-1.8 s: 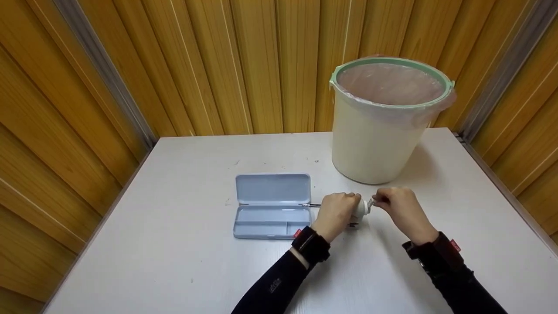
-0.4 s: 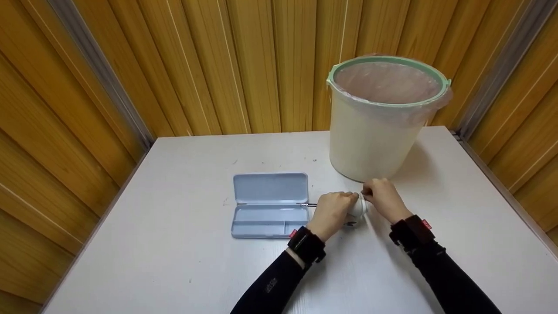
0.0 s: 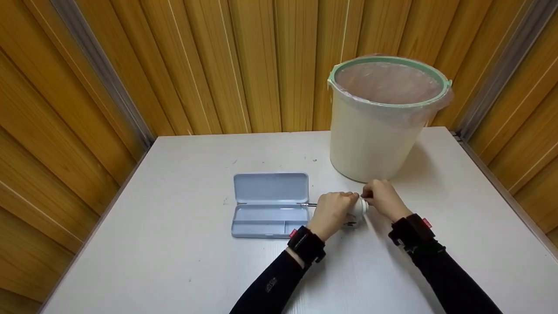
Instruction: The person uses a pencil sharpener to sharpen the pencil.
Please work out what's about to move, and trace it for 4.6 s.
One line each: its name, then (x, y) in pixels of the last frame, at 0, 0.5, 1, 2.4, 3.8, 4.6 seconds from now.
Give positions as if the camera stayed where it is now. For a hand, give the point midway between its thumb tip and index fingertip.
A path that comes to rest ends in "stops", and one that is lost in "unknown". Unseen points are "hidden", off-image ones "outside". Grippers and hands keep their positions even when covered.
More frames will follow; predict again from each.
right hand: (368, 203) (372, 214) (370, 220) (375, 228) (376, 204) (371, 193)

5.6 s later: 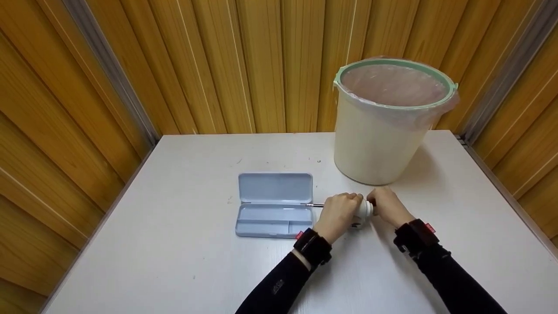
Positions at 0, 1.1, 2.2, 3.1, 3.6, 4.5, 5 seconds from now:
right hand: (375, 212) (377, 236) (381, 227) (381, 221) (381, 205) (378, 197) (374, 199)

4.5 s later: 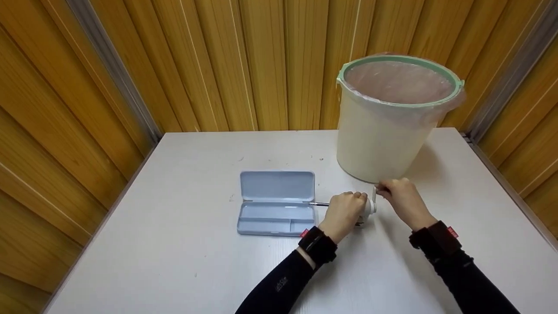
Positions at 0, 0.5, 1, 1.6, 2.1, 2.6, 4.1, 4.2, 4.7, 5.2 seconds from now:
right hand: (381, 196) (377, 197) (375, 204) (376, 213) (378, 222) (377, 228) (381, 234) (382, 233) (384, 229) (384, 225)

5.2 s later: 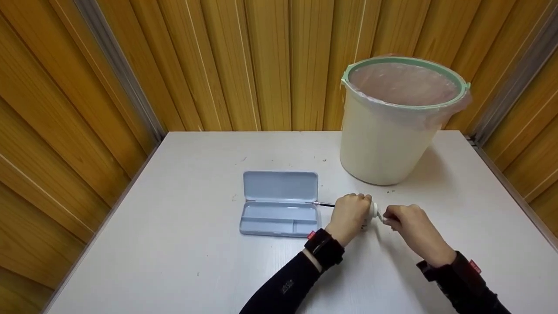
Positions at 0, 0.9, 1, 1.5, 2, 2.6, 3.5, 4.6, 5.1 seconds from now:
right hand: (387, 227) (389, 219) (390, 216) (389, 202) (387, 198) (382, 197) (385, 216) (383, 228) (382, 234)

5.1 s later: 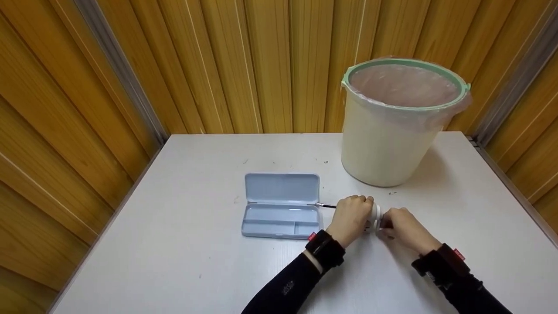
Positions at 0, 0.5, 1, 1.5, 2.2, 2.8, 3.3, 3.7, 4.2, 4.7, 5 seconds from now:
right hand: (384, 236) (386, 239) (391, 233) (392, 222) (391, 210) (389, 199) (385, 200) (386, 203) (386, 215) unknown

